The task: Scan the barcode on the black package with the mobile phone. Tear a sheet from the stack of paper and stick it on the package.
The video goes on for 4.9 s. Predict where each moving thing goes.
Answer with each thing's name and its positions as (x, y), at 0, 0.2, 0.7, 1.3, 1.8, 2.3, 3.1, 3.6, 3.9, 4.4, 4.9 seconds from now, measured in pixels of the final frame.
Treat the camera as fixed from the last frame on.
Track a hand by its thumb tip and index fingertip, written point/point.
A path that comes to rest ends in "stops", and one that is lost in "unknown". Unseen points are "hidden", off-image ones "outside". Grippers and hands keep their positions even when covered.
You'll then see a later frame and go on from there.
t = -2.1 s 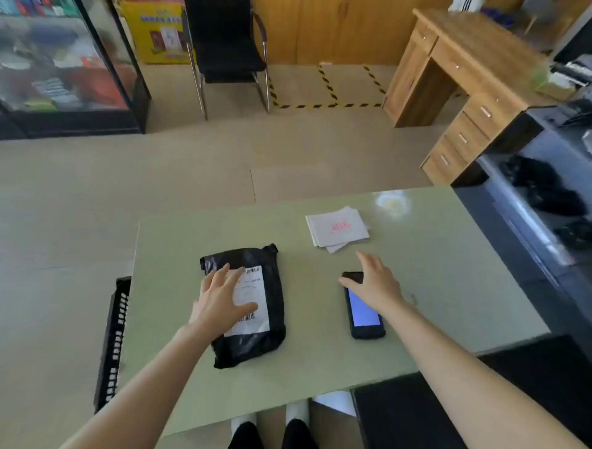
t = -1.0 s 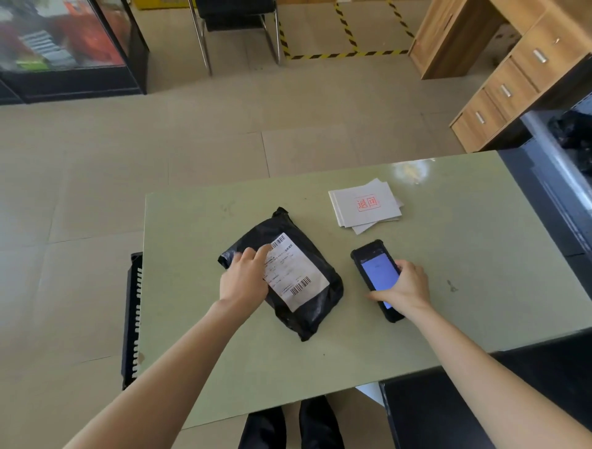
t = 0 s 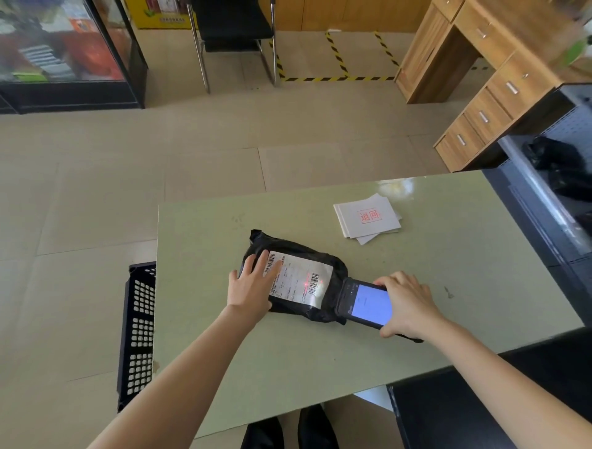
black plastic package: (294, 280) (294, 280) (291, 280) (288, 279) (284, 291) (286, 294) (282, 283) stops
black mobile phone: (375, 306) (376, 306) (395, 312) (410, 299) stops
white label sheet with red stamp: (369, 216) (369, 216) (369, 216) (369, 216) (369, 216) (369, 216) (368, 214) (370, 213) (389, 201) (409, 205) (416, 215)
left hand: (265, 299)/(277, 258) (276, 303)/(282, 264) (288, 295)/(285, 268) (289, 293)/(288, 269) (288, 300)/(287, 278) (288, 299)/(292, 277) (289, 290)/(295, 271) (302, 275)/(302, 252) (324, 253)/(325, 226) (382, 233)/(379, 208) (373, 234)/(380, 214)
right hand: (378, 331)/(374, 278) (379, 330)/(377, 277) (399, 337)/(394, 282) (397, 319)/(416, 288) (393, 307)/(424, 300) (378, 262)/(397, 250) (359, 232)/(361, 238) (362, 229)/(367, 234) (400, 215)/(398, 213) (424, 216)/(424, 217) (434, 227)/(435, 227)

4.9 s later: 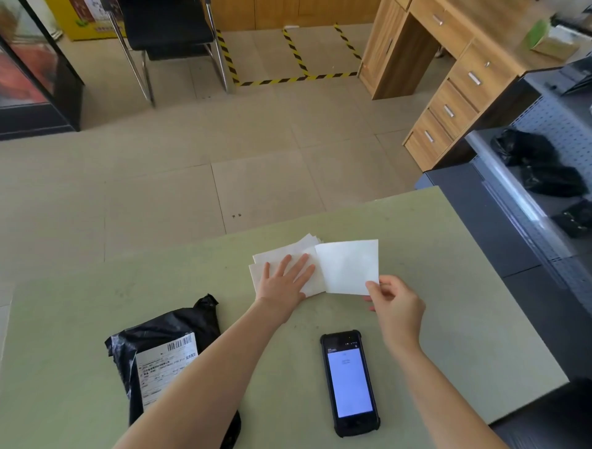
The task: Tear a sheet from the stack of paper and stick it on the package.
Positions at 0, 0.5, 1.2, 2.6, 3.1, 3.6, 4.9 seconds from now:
white label sheet with red stamp: (350, 267) (354, 272) (356, 257) (392, 286) (349, 265) (204, 364) outside
left hand: (303, 291)/(311, 262) (304, 292)/(312, 263) (306, 287)/(315, 256) (305, 286)/(312, 255) (331, 266)/(326, 249) (168, 377)/(180, 339) outside
right hand: (370, 285)/(371, 285) (385, 287)/(386, 286) (384, 243)/(385, 246) (425, 283)/(425, 284) (370, 277)/(370, 272) (195, 402)/(196, 353) outside

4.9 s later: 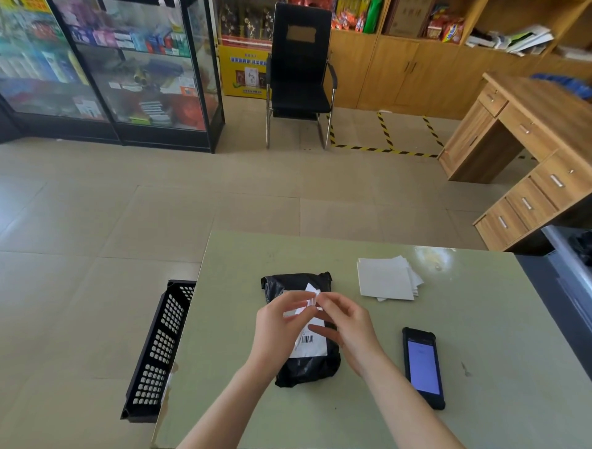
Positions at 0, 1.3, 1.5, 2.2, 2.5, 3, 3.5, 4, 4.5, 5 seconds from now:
black plastic package: (301, 330) (301, 330) (301, 330) (301, 330) (301, 330) (301, 330) (301, 330) (301, 330) (303, 325) (282, 300)
white label sheet with red stamp: (313, 307) (311, 314) (306, 318) (310, 302) (309, 311) (301, 303) (304, 301) (318, 299) (353, 312) (371, 305)
translucent white backing paper: hidden hidden hidden hidden (342, 320) (385, 338) (353, 312) stops
left hand: (314, 306)/(317, 297) (316, 304)/(319, 300) (307, 299)/(310, 303) (288, 296)/(291, 301) (279, 296)/(281, 302) (277, 288)/(276, 297) (295, 290)/(296, 295) (306, 297)/(298, 290) (309, 337)/(279, 295) (272, 314)/(284, 272)
right hand: (319, 299)/(312, 301) (320, 298)/(316, 300) (315, 301)/(312, 304) (331, 311)/(329, 313) (365, 323)/(362, 323) (429, 355)/(424, 352) (308, 330)/(317, 294) (337, 304)/(331, 292) (379, 316)/(376, 302) (398, 310)/(396, 297)

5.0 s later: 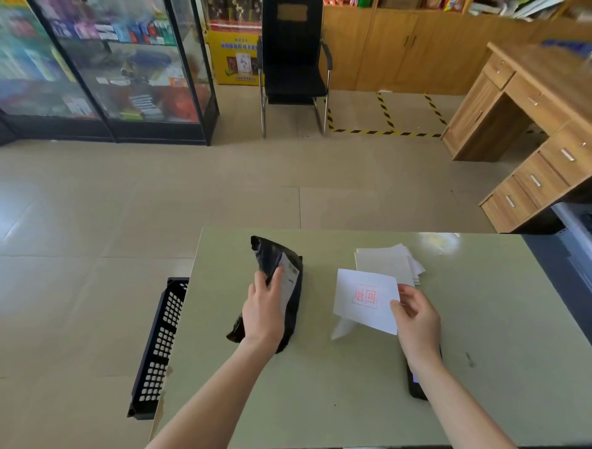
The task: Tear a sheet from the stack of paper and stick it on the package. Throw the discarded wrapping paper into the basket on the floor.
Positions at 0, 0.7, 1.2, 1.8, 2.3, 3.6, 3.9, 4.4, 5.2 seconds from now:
black plastic package: (275, 296) (318, 317) (296, 319) (293, 336) (294, 337) (294, 337) (294, 337) (294, 337) (331, 350)
white label sheet with red stamp: (366, 299) (394, 300) (362, 312) (345, 318) (303, 322) (297, 320) (294, 323) (298, 322) (324, 331)
translucent white backing paper: (344, 329) (344, 329) (344, 329) (344, 329) (344, 329) (344, 329) (344, 329) (353, 302) (348, 326)
left hand: (264, 312)/(274, 267) (306, 326)/(302, 297) (264, 351)/(282, 313) (282, 372)/(294, 325) (261, 319)/(268, 321) (287, 329)/(281, 301) (292, 335)/(285, 310) (286, 337)/(282, 305) (316, 327)/(309, 310)
right hand: (395, 303)/(392, 289) (428, 306)/(425, 291) (397, 305)/(390, 292) (377, 309)/(369, 294) (334, 315)/(330, 303) (306, 322)/(307, 296) (303, 326)/(305, 299) (353, 320)/(368, 298) (344, 332)/(345, 314)

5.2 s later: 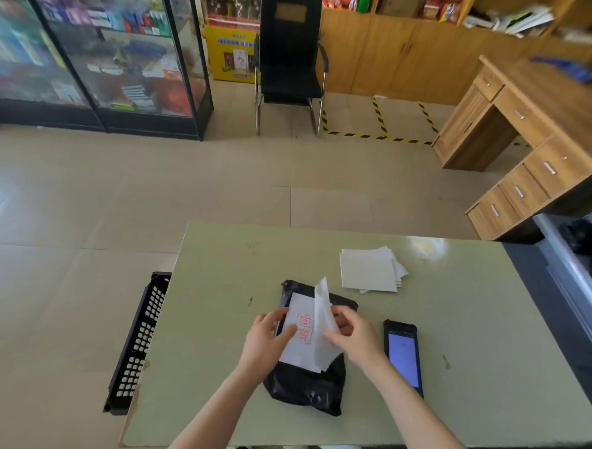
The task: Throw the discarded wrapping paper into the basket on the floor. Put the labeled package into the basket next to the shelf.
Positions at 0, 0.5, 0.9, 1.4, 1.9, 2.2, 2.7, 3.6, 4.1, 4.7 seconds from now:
black plastic package: (310, 349) (313, 322) (313, 322) (313, 322) (313, 322) (313, 322) (312, 341) (327, 325) outside hidden
white label sheet with red stamp: (303, 330) (307, 319) (307, 319) (307, 319) (307, 319) (307, 319) (304, 326) (324, 311) outside hidden
translucent white backing paper: (325, 324) (247, 331) (185, 324) (120, 315) (118, 312) (135, 319) (135, 319) hidden hidden hidden
left hand: (295, 324)/(289, 307) (236, 328)/(240, 321) (184, 327)/(185, 321) (98, 314)/(96, 310) (91, 311)/(90, 298) (111, 314)/(102, 292) (197, 311)/(200, 304) (300, 331)/(306, 297) outside unknown
right hand: (322, 330)/(324, 313) (255, 331)/(246, 321) (186, 336)/(178, 330) (118, 310)/(124, 307) (145, 297)/(137, 298) (157, 294)/(148, 296) (285, 325)/(305, 307) (330, 340)/(354, 311) outside unknown

